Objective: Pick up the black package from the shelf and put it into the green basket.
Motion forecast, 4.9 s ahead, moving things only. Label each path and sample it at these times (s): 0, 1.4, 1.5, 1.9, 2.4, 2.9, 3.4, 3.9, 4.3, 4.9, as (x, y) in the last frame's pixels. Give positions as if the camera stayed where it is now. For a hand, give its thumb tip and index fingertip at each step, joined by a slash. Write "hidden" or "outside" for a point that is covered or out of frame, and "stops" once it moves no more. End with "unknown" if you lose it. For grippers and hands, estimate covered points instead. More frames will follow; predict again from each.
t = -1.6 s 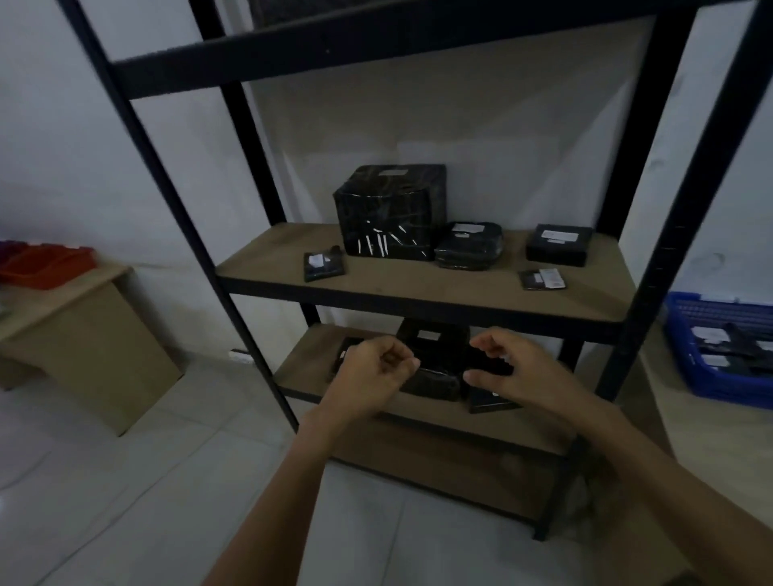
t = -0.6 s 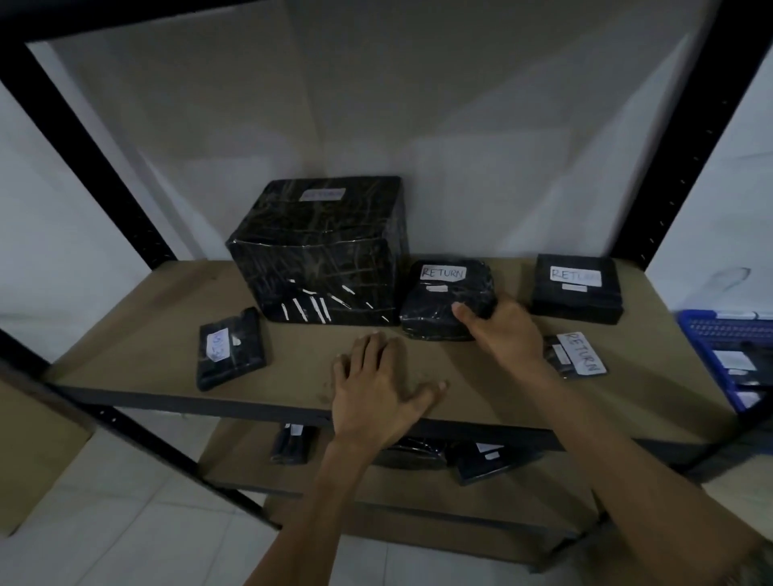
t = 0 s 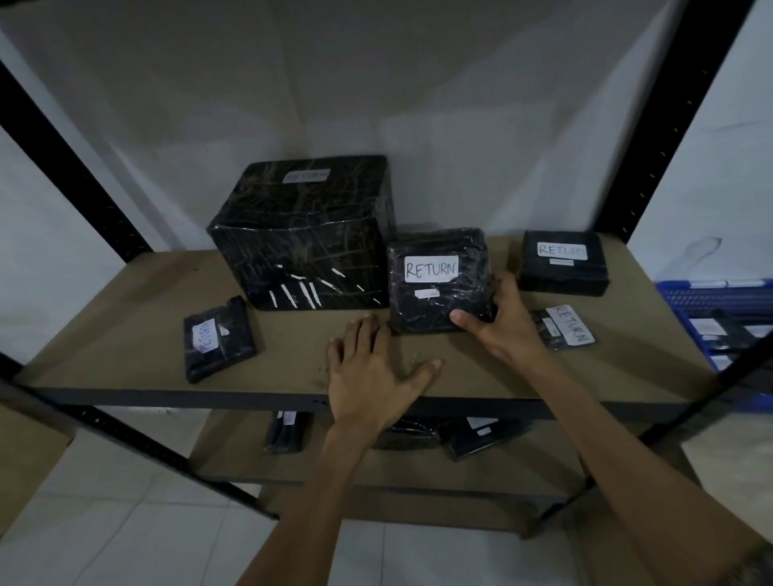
rounded black plastic-wrapped package: (438, 280) (472, 406) (510, 461) outside hidden hidden hidden outside outside outside
left hand: (434, 360)/(384, 324) (403, 497)/(398, 474) (409, 546)/(404, 524) outside outside unknown
right hand: (447, 315)/(480, 273) (486, 439)/(530, 385) (524, 496)/(559, 428) outside unknown

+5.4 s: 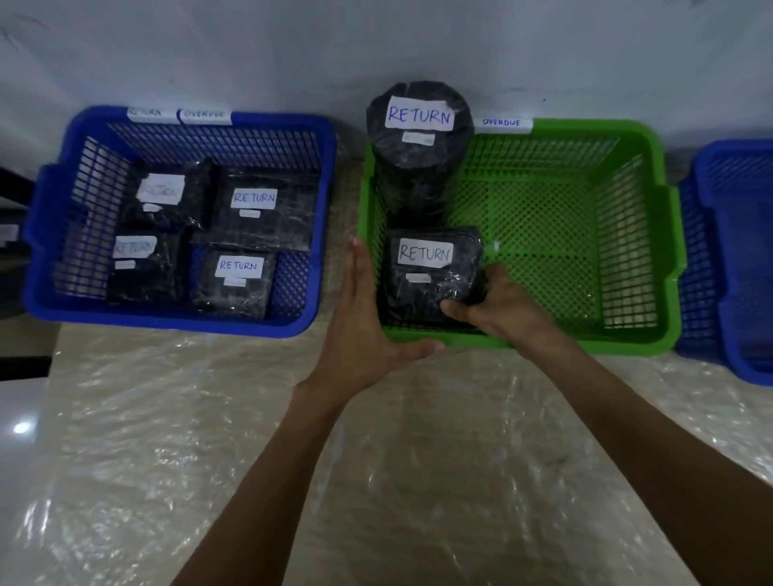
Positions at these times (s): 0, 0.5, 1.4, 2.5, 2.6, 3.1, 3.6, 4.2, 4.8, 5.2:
left hand: (444, 343)/(356, 237) (443, 343)/(355, 239) outside unknown
right hand: (438, 303)/(474, 279) (436, 302)/(462, 288) outside unknown

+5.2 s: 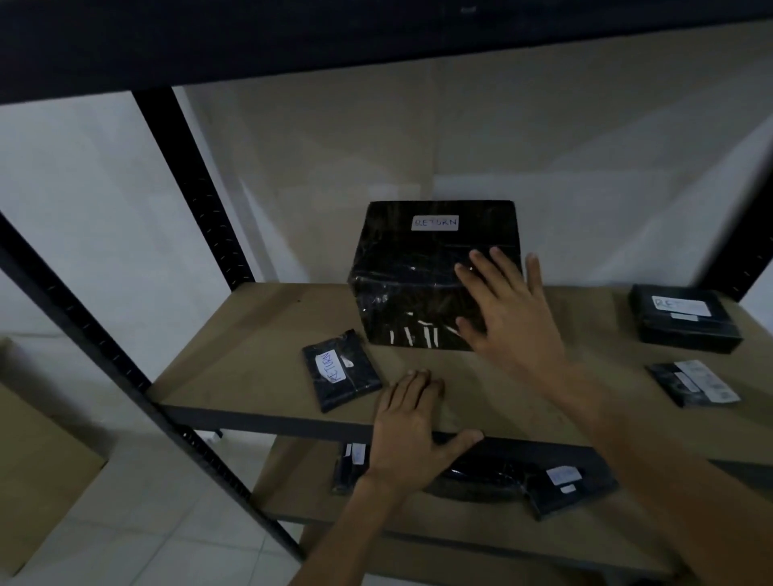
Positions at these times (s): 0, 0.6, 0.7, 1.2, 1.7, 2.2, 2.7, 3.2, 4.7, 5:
flat black package: (342, 370) (342, 370) (342, 370) (342, 370) (333, 367) (335, 375) (317, 385) (390, 389) hidden hidden
large black wrapped box: (435, 274) (456, 274) stops
left hand: (480, 428)/(440, 381) (461, 430)/(441, 393) (454, 431)/(438, 396) (443, 434)/(434, 407) (353, 442)/(345, 420) (327, 443)/(317, 419) (314, 442)/(302, 430) (352, 433)/(331, 402) outside unknown
right hand: (465, 320)/(467, 267) (423, 356)/(421, 335) (418, 375)/(422, 360) (446, 401)/(454, 392) (340, 383)/(342, 357) (331, 378)/(342, 360) (304, 393)/(343, 345) (396, 384)/(413, 370) unknown

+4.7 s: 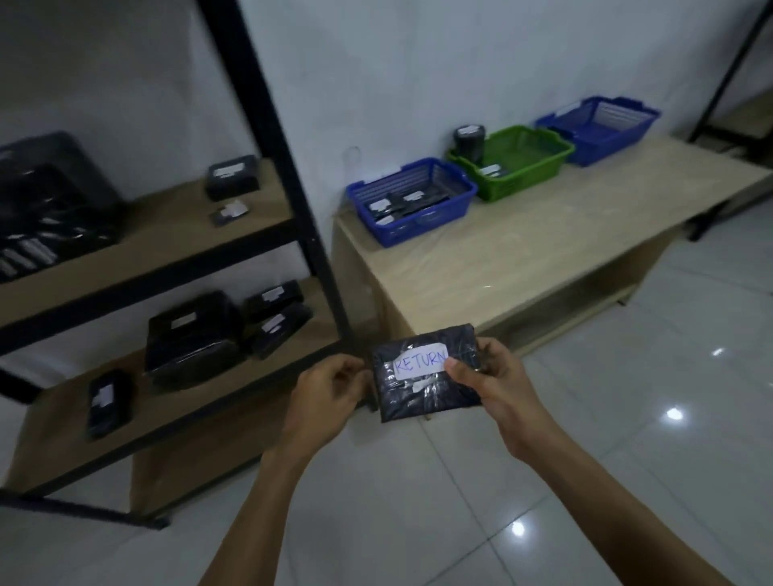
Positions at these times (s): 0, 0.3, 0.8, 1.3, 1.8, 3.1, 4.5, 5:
flat black package: (428, 372) (563, 310) (598, 206) (592, 159) (550, 136) (494, 168) (510, 154) (510, 154)
left hand: (365, 375)/(367, 370) (494, 308)/(488, 301) (538, 216)/(526, 209) (548, 170)/(537, 166) (540, 166)/(528, 170) (540, 163)/(528, 171) (571, 156)/(567, 160) (521, 227)/(522, 235)
right hand: (444, 363)/(454, 349) (582, 300)/(586, 290) (614, 196)/(615, 194) (602, 150)/(604, 148) (557, 125)/(556, 127) (500, 156)/(506, 158) (583, 153)/(579, 138) (534, 197)/(534, 179)

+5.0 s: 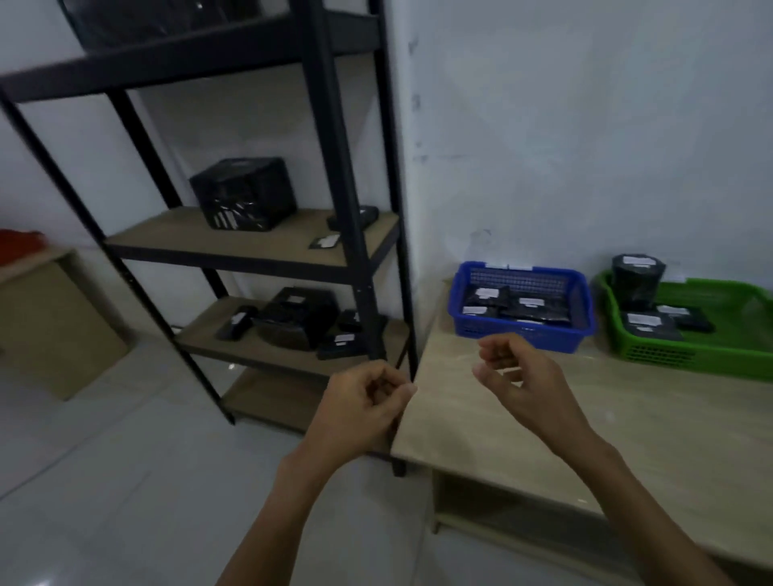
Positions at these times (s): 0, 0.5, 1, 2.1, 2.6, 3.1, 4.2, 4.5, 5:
small square black box package: (358, 217) (358, 217) (358, 217) (346, 214) (331, 215) (333, 215) (280, 269) (287, 327) (417, 449)
left hand: (412, 385)/(406, 394) (292, 333)/(289, 337) (275, 274)/(272, 272) (290, 257)/(297, 237) (289, 256)/(297, 236) (289, 256)/(297, 236) (252, 311)/(257, 297) (248, 365)/(253, 356) (349, 462)/(357, 444)
right hand: (473, 367)/(477, 348) (325, 330)/(326, 311) (290, 275)/(293, 263) (332, 210)/(352, 223) (316, 218)/(341, 208) (328, 211)/(333, 212) (280, 259)/(287, 262) (286, 322)/(292, 326) (429, 458)/(430, 456)

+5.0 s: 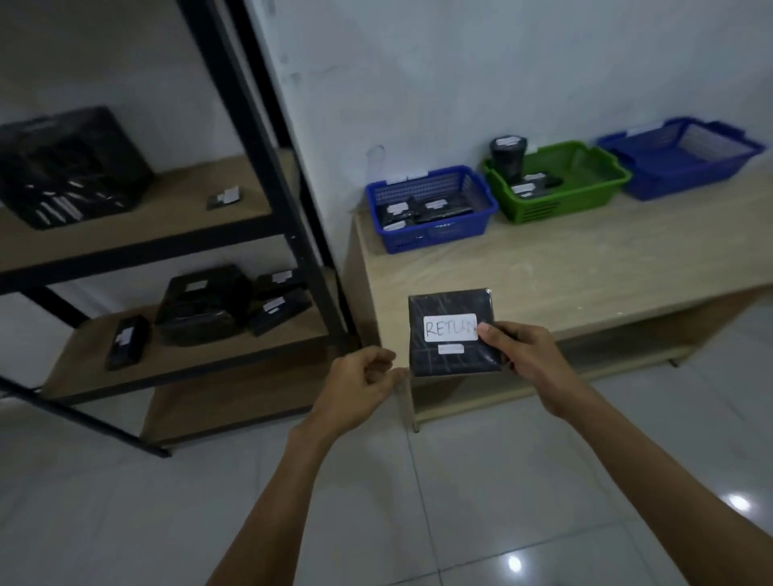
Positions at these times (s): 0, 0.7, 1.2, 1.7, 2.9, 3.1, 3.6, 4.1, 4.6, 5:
small square black box package: (453, 332) (682, 239) (662, 169) (619, 147) (570, 196) (570, 195) (568, 198) (571, 192) (578, 182) (578, 182)
left hand: (404, 371)/(398, 356) (618, 275)/(604, 269) (608, 191)/(596, 191) (588, 184)/(570, 187) (579, 194)/(565, 194) (579, 193)/(564, 194) (580, 193)/(565, 195) (580, 192)/(565, 194) (591, 183)/(587, 182) (619, 192)/(611, 198)
right hand: (480, 325)/(471, 328) (703, 236)/(688, 243) (676, 168)/(674, 174) (628, 143)/(631, 151) (580, 189)/(584, 193) (579, 189)/(583, 193) (578, 190)/(585, 191) (583, 177)/(585, 177) (612, 182)/(607, 174) (646, 198)/(642, 186)

